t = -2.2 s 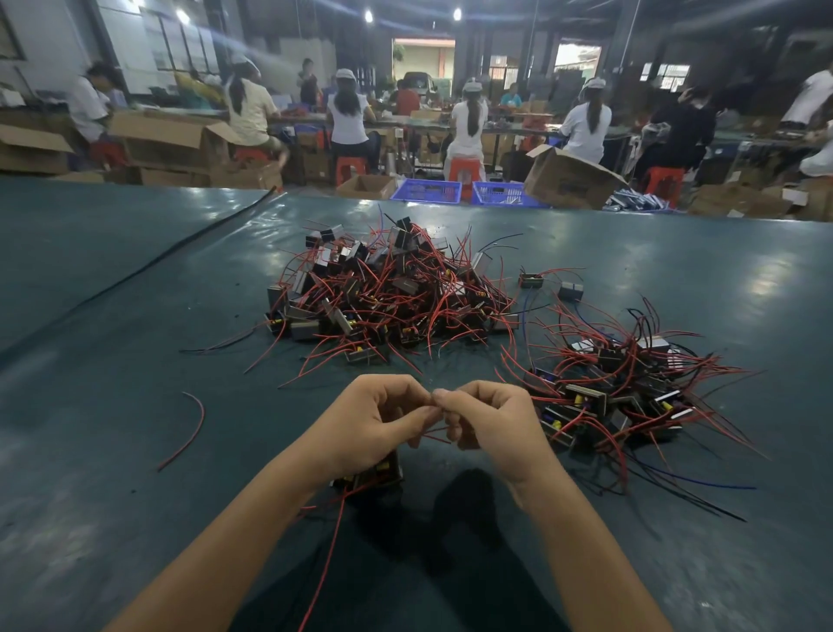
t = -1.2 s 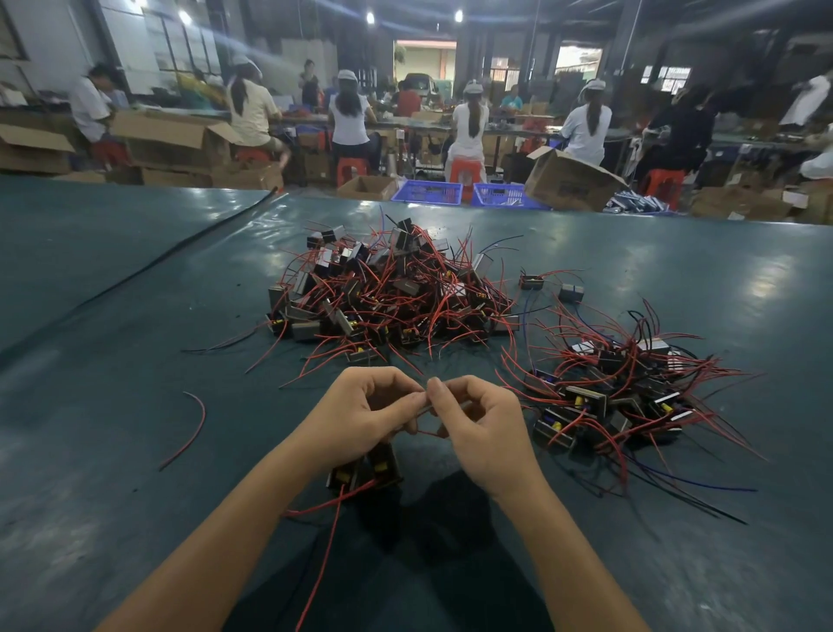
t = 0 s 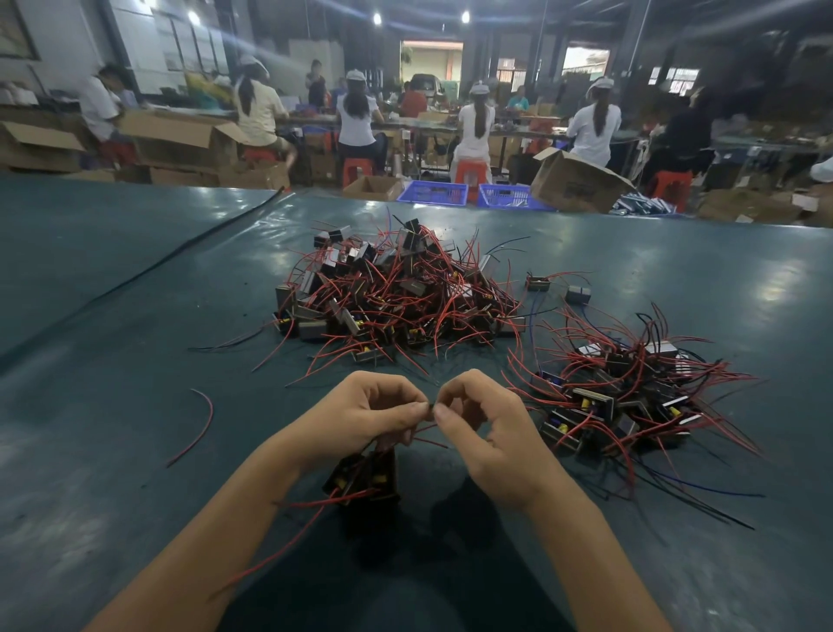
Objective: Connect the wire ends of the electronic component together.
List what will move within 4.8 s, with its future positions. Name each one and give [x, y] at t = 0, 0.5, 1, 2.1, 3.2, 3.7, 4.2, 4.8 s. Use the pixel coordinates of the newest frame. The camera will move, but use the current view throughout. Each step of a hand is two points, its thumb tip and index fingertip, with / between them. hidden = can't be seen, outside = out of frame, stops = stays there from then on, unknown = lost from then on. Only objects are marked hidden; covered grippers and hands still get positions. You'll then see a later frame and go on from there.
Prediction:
pair of black components with red and black wires: [364, 478] [366, 482] [363, 471] [367, 464] [368, 461] [368, 462] [369, 467] [362, 459]
left hand: [428, 408]/[432, 420] [435, 421]/[438, 429] [426, 404]/[429, 411] [423, 392]/[426, 398] [421, 392]/[427, 400] [426, 401]/[432, 406] [426, 407]/[431, 410] [422, 396]/[422, 410]
right hand: [433, 406]/[435, 414] [443, 413]/[446, 437] [433, 396]/[432, 392] [439, 401]/[434, 400] [431, 385]/[432, 387] [430, 389]/[422, 391] [434, 391]/[441, 422] [429, 400]/[428, 392]

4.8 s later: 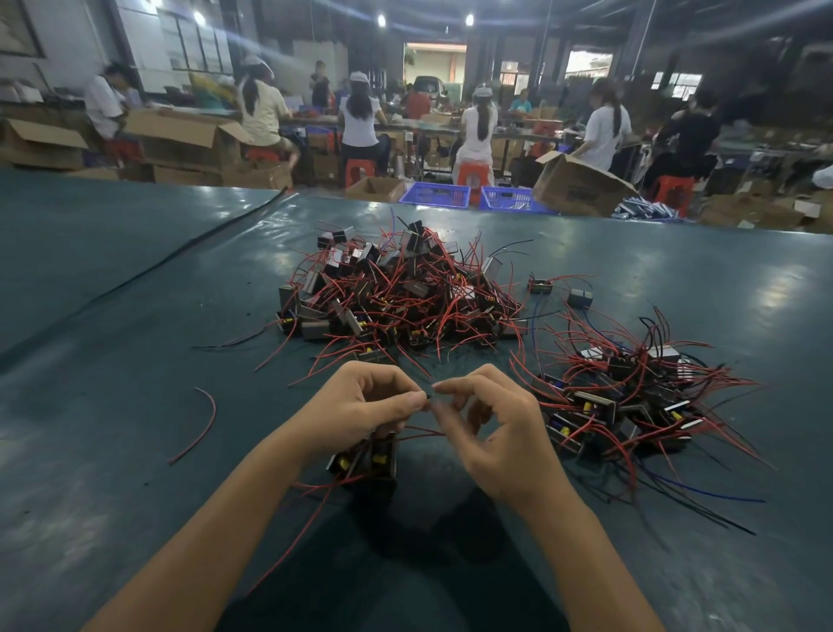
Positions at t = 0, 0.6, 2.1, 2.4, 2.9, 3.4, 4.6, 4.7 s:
pair of black components with red and black wires: [366, 460] [361, 464] [373, 461] [369, 452] [366, 458] [375, 463] [396, 444] [398, 444]
left hand: [426, 398]/[426, 411] [427, 417]/[428, 423] [428, 401]/[431, 403] [420, 389]/[427, 393] [415, 397]/[424, 407] [429, 406]/[434, 408] [380, 363]/[380, 363] [378, 366]/[380, 362]
right hand: [433, 402]/[432, 393] [424, 407]/[429, 417] [435, 391]/[448, 429] [442, 388]/[434, 378] [434, 407]/[418, 395] [427, 393]/[430, 405] [444, 384]/[450, 381] [429, 401]/[432, 396]

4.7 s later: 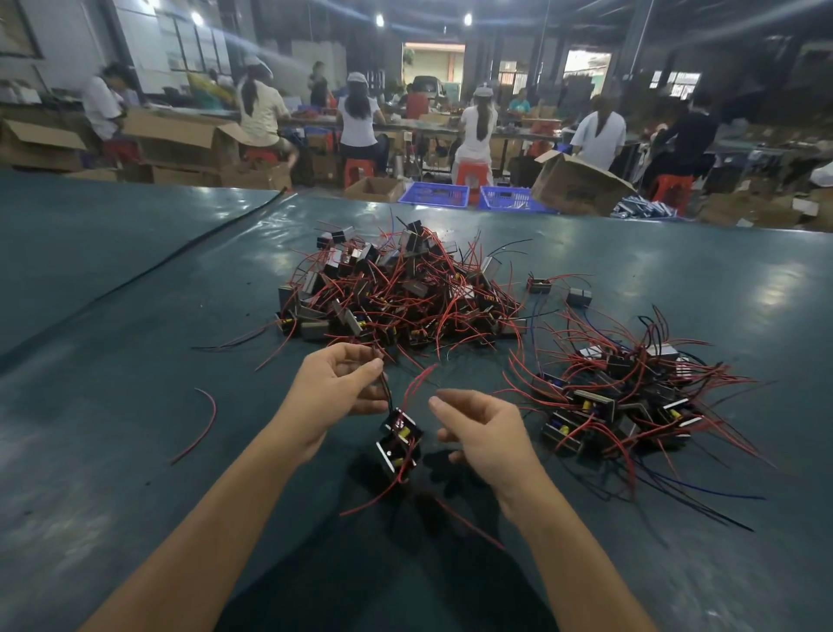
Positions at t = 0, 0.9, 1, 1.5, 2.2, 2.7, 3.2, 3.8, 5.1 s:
pair of black components with red and black wires: [398, 443] [397, 456] [397, 456] [400, 449] [400, 462] [401, 467] [401, 467] [393, 473] [378, 476]
left hand: [378, 365]/[380, 362] [417, 412]/[410, 406] [416, 412]/[408, 411] [418, 382]/[414, 383] [421, 381]/[427, 379] [424, 388]/[432, 382] [431, 392]/[438, 389] [434, 398]/[436, 403] [417, 408]/[423, 405]
right hand: [429, 400]/[432, 395] [423, 413]/[428, 411] [427, 403]/[434, 395] [444, 376]/[421, 395] [435, 388]/[436, 379] [439, 382]/[430, 384] [440, 381]/[437, 385] [445, 377]/[439, 401] [428, 394]/[429, 404]

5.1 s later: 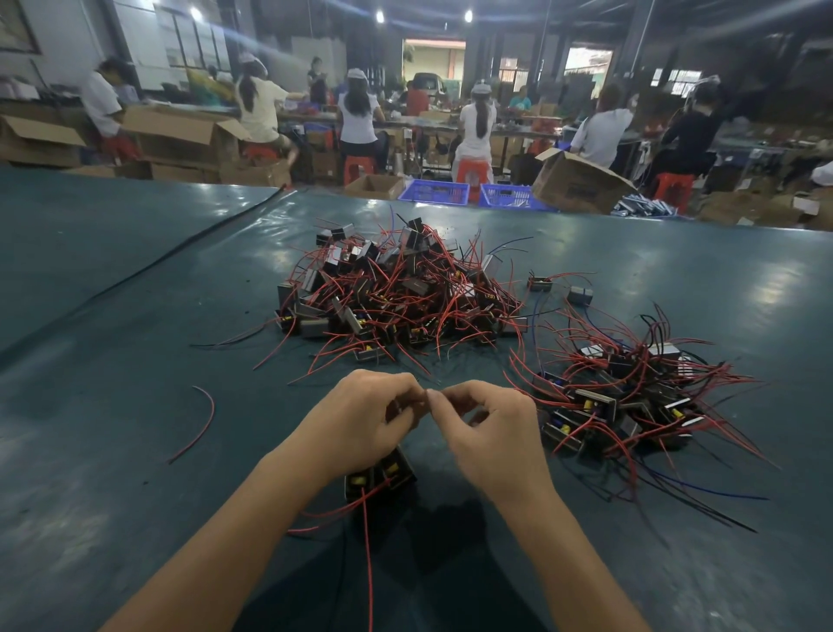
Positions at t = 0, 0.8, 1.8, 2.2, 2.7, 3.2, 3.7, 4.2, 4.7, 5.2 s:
pair of black components with red and black wires: [377, 476] [377, 476] [382, 459] [377, 450] [384, 456] [382, 447] [373, 463] [367, 463] [371, 461] [391, 450]
left hand: [417, 408]/[423, 404] [427, 407]/[432, 405] [434, 401]/[437, 399] [426, 389]/[428, 397] [436, 404]/[437, 401] [423, 397]/[427, 400] [426, 404]/[426, 407] [423, 407]/[420, 414] [419, 390]/[421, 398] [421, 379]/[429, 372]
right hand: [428, 393]/[430, 404] [434, 400]/[432, 419] [439, 385]/[435, 416] [436, 390]/[435, 391] [441, 388]/[433, 426] [428, 391]/[425, 413] [440, 388]/[436, 426] [429, 398]/[433, 422] [428, 393]/[432, 395] [408, 397]/[407, 400]

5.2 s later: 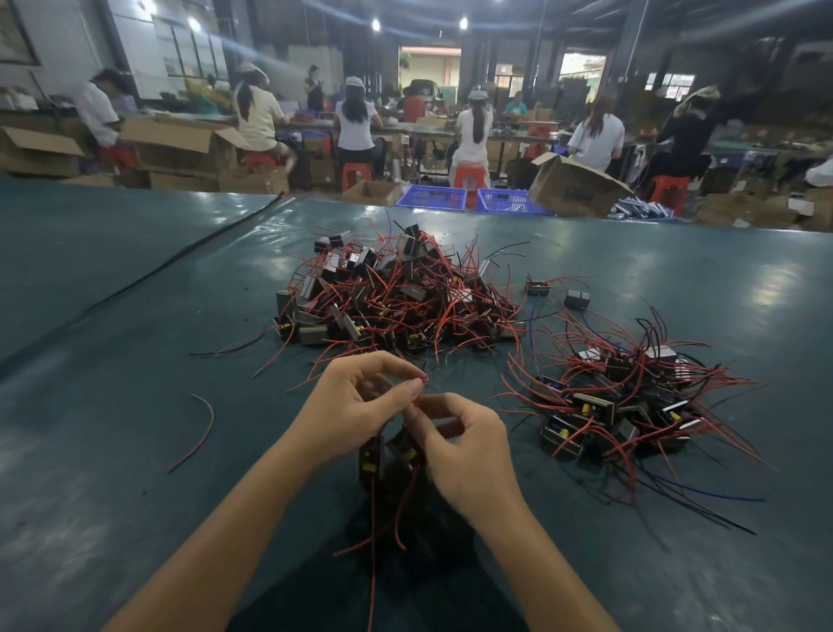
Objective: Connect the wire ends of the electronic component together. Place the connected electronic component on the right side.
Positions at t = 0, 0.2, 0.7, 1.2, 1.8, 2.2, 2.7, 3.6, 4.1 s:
pair of black components with red and black wires: [389, 457] [390, 458] [473, 403] [583, 388] stops
black box component with red wires: hidden hidden [369, 359] [369, 359] [395, 402] [421, 417] [416, 425] [420, 411] [391, 416]
left hand: [419, 385]/[426, 379] [419, 392]/[429, 386] [368, 368]/[379, 363] [368, 378]/[360, 337] [406, 401]/[388, 390] [414, 433]/[423, 403] [382, 396]/[380, 393] [393, 371]/[393, 372] [396, 376]/[406, 374]
right hand: [406, 404]/[405, 406] [409, 404]/[410, 397] [518, 350]/[508, 358] [529, 355]/[584, 322] [485, 374]/[507, 342] [419, 431]/[415, 400] [416, 427]/[428, 432] [441, 396]/[445, 405] [423, 400]/[414, 396]

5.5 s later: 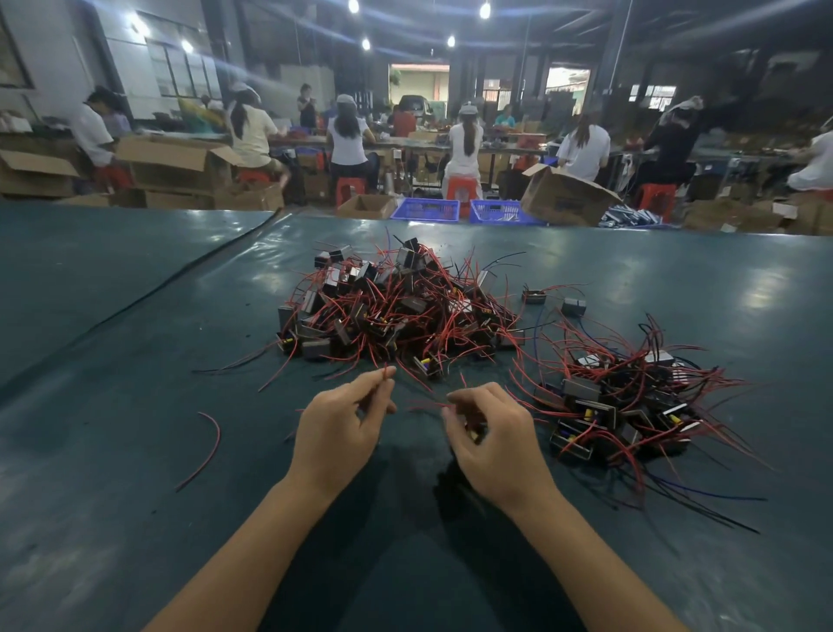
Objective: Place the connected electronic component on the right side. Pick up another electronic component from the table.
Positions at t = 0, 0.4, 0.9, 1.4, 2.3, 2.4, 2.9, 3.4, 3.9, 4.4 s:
black box component with red wires: [472, 422] [470, 462] [450, 498] [465, 489] [495, 466] [494, 471] [492, 467] [489, 477] [486, 488] [467, 508]
black and yellow component with red wires: [426, 365] [426, 365] [446, 391] [447, 393] [443, 445] [442, 447] [437, 452] [442, 463] [432, 456] [456, 457]
black and yellow component with red wires: hidden [392, 429] [373, 428] [354, 427] stops
left hand: [389, 382]/[394, 367] [422, 415]/[429, 409] [396, 407]/[397, 382] [376, 397]/[415, 355] [465, 419]/[448, 379] [463, 415]/[451, 391] [446, 416]/[451, 422] [455, 421]/[459, 426] [444, 407]/[448, 413] [453, 411]/[459, 414]
right hand: [448, 410]/[447, 401] [476, 421]/[473, 391] [459, 444]/[458, 405] [469, 423]/[454, 407] [509, 401]/[488, 391] [508, 404]/[491, 394] [493, 405]/[479, 395] [475, 411]/[475, 422] [485, 401]/[483, 411] [462, 420]/[457, 421]

